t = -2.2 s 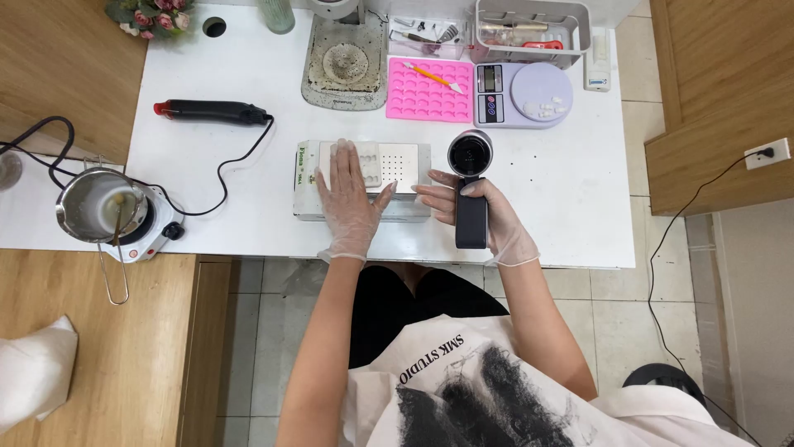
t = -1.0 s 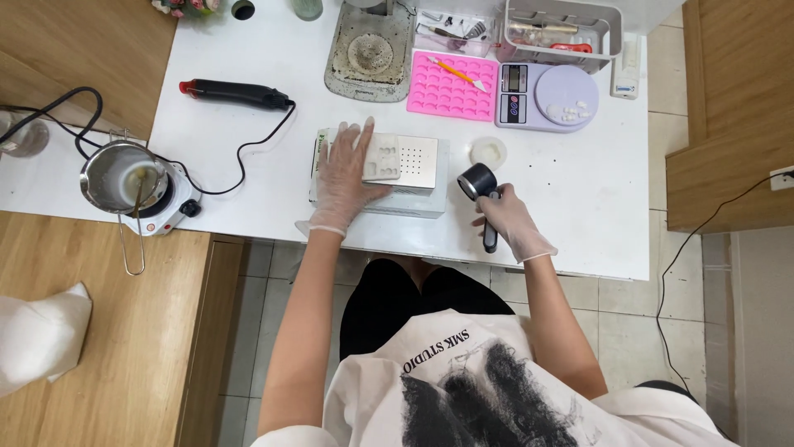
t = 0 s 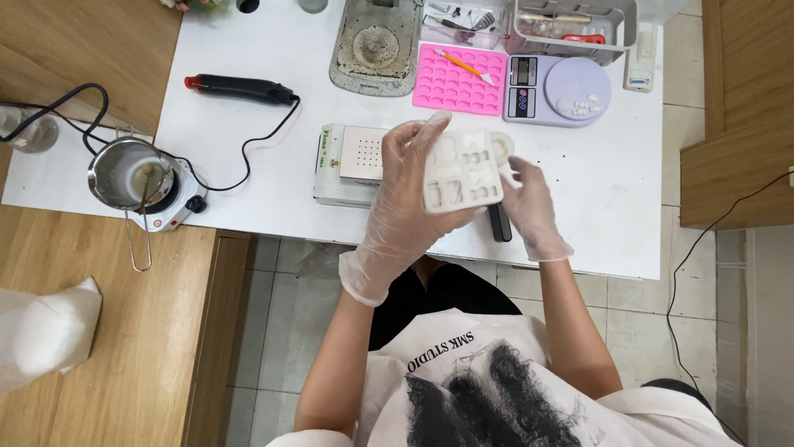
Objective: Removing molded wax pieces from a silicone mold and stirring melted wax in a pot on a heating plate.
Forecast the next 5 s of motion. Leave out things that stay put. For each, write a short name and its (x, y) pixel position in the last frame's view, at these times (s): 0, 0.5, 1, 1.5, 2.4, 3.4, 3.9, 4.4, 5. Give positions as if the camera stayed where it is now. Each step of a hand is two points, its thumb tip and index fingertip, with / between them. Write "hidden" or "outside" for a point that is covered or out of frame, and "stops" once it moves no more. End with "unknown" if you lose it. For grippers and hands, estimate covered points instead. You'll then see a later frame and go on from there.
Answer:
white silicone mold: (460, 170) (498, 151) (478, 129) (467, 147) (433, 142) (443, 163) (447, 164) (445, 164) (425, 149)
left hand: (478, 209)/(443, 118) (474, 183)/(413, 97) (485, 169)/(479, 140) (486, 179)/(459, 136) (458, 170)/(420, 134) (473, 183)/(438, 147) (473, 182)/(443, 148) (467, 179)/(445, 146) (450, 168)/(411, 123)
right hand: (494, 174)/(513, 161) (551, 109)/(528, 106) (560, 127)/(558, 131) (525, 140)/(538, 110) (461, 172)/(497, 128) (497, 165)/(491, 165) (505, 159)/(485, 161) (501, 161)/(484, 164) (458, 178)/(474, 133)

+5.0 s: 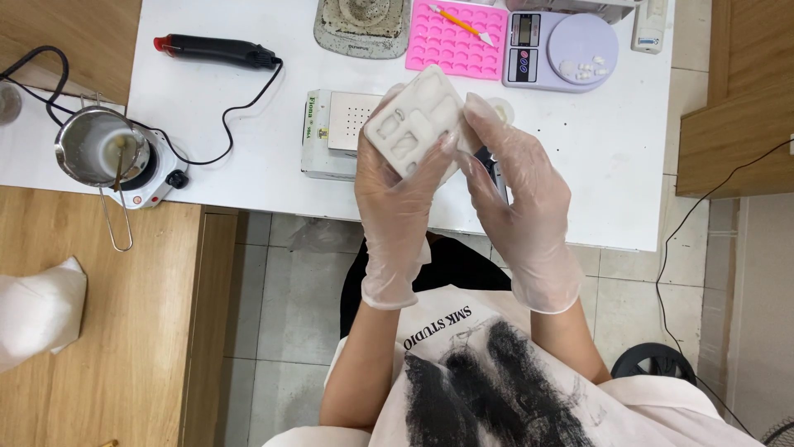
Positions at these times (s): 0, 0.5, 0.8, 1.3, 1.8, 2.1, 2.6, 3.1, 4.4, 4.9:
white silicone mold: (421, 125) (425, 130) (424, 131) (428, 134) (427, 135) (435, 121) (449, 184) (443, 177) (453, 191) (450, 192)
left hand: (449, 148)/(405, 95) (449, 147)/(418, 122) (448, 146)/(415, 120) (450, 144)/(420, 121) (450, 145)/(419, 121) (457, 140)/(421, 107) (447, 173)/(443, 144) (441, 154)/(442, 154) (448, 157)/(456, 155) (442, 151)/(455, 154)
right hand: (458, 157)/(476, 107) (454, 157)/(482, 104) (457, 153)/(484, 106) (461, 154)/(483, 109) (463, 151)/(479, 110) (496, 134)/(491, 111) (500, 140)/(485, 143) (491, 145)/(476, 146) (498, 149)/(477, 153) (495, 152)/(470, 151)

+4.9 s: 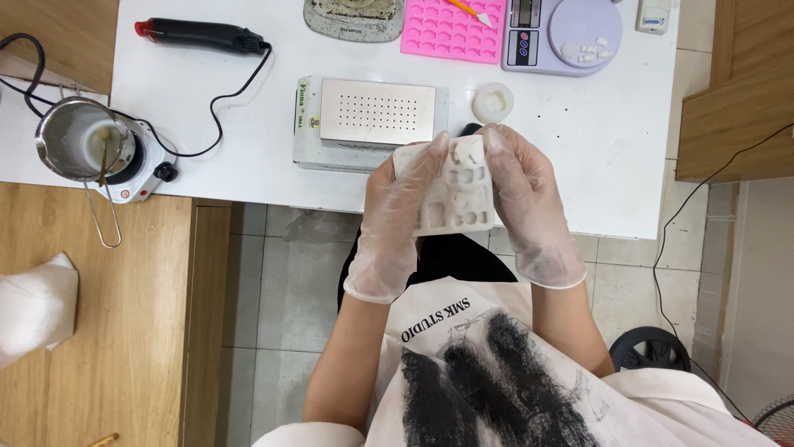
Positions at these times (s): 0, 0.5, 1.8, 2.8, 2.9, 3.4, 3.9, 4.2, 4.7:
white silicone mold: (447, 185) (448, 182) (452, 190) (452, 191) (453, 190) (436, 187) (413, 171) (410, 165) (401, 159)
small white wax piece: (468, 153) (470, 150) (480, 137) (478, 154) (479, 154) (532, 115) (638, 33) (606, 26) (602, 28)
left hand: (438, 142)/(452, 144) (446, 144)/(455, 144) (449, 151)/(455, 156) (447, 151)/(454, 155) (447, 155)/(454, 155) (421, 148)/(430, 157) (399, 133)/(403, 146) (392, 125)/(400, 136) (382, 122)/(388, 133)
right hand: (495, 141)/(468, 139) (491, 139)/(478, 144) (491, 144)/(494, 134) (469, 175)/(476, 138) (471, 174)/(479, 139) (516, 141)/(530, 114) (626, 44)/(635, 35) (601, 39)/(605, 33) (599, 38)/(603, 31)

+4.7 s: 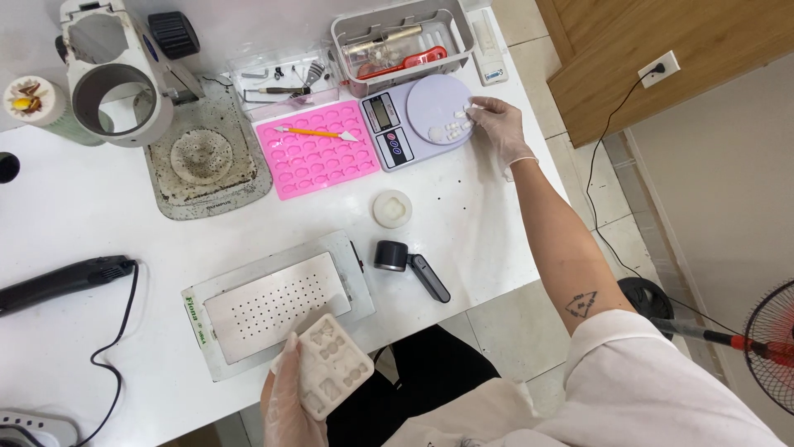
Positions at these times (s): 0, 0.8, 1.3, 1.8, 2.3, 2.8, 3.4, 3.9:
white silicone mold: (326, 365) (330, 369) (329, 381) (409, 370) (390, 421) outside outside outside
left hand: (286, 344)/(300, 333) (292, 345)/(304, 339) (287, 363)/(302, 352) (355, 382)/(370, 341) outside/(341, 419) outside outside outside
right hand: (470, 110)/(471, 100) (476, 117)/(469, 111) (492, 110)/(494, 96) (495, 305)/(435, 304) (447, 387)/(428, 358) outside/(433, 397) outside/(454, 428) outside/(452, 425)

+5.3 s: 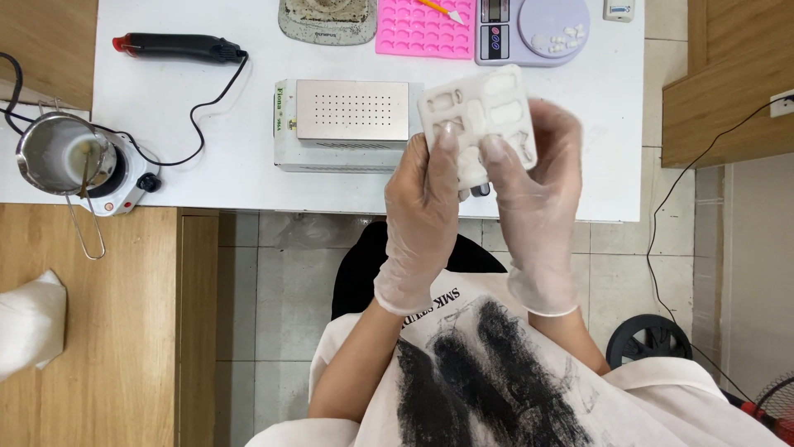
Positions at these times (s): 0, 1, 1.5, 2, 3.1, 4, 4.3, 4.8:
white silicone mold: (478, 128) (452, 129) (451, 130) (452, 129) (449, 128) (449, 129) (449, 120) (422, 122)
small white wax piece: (471, 165) (467, 160) (467, 161) (468, 160) (477, 142) (523, 104) (591, 38) (583, 10)
left hand: (445, 139)/(462, 141) (443, 139)/(450, 143) (445, 139)/(449, 147) (447, 141)/(449, 150) (431, 143)/(444, 145) (433, 125)/(440, 137) (435, 110)/(440, 128) (406, 116)/(412, 128)
right hand: (491, 135)/(521, 105) (457, 178)/(486, 138) (460, 180)/(486, 139) (466, 170)/(485, 137) (485, 157)/(498, 110) (534, 98)/(527, 87) (599, 33)/(600, 30) (588, 4)/(593, 0)

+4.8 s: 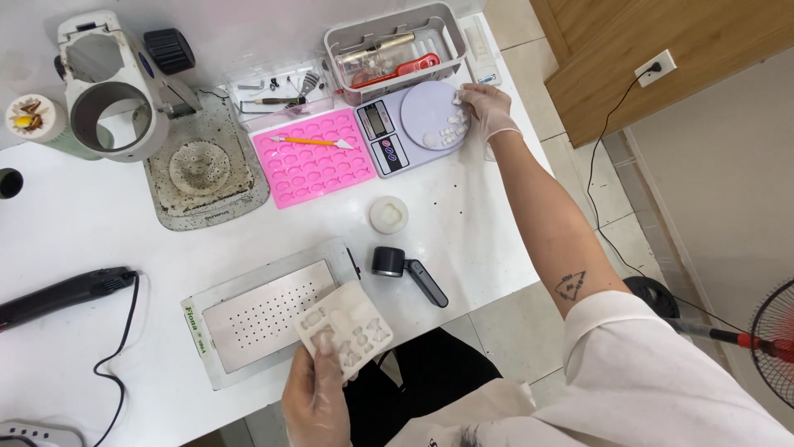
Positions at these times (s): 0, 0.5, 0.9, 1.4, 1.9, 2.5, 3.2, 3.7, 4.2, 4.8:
white silicone mold: (344, 329) (348, 327) (358, 331) (345, 344) (380, 289) (393, 345) (345, 381) (360, 386) (358, 435) outside
left hand: (323, 343)/(335, 333) (327, 338)/(338, 328) (336, 342)/(345, 332) (322, 359)/(324, 334) (347, 319)/(371, 285) (358, 379)/(371, 311) (275, 398)/(303, 361) (305, 398)/(330, 377) outside/(343, 414) outside/(293, 401)
right hand: (461, 92)/(465, 86) (459, 95)/(462, 83) (456, 102)/(458, 95) (479, 85)/(478, 79) (491, 233)/(435, 233) (509, 354)/(435, 274) (414, 368)/(377, 312) (385, 337)/(375, 317) (369, 393)/(350, 355) outside

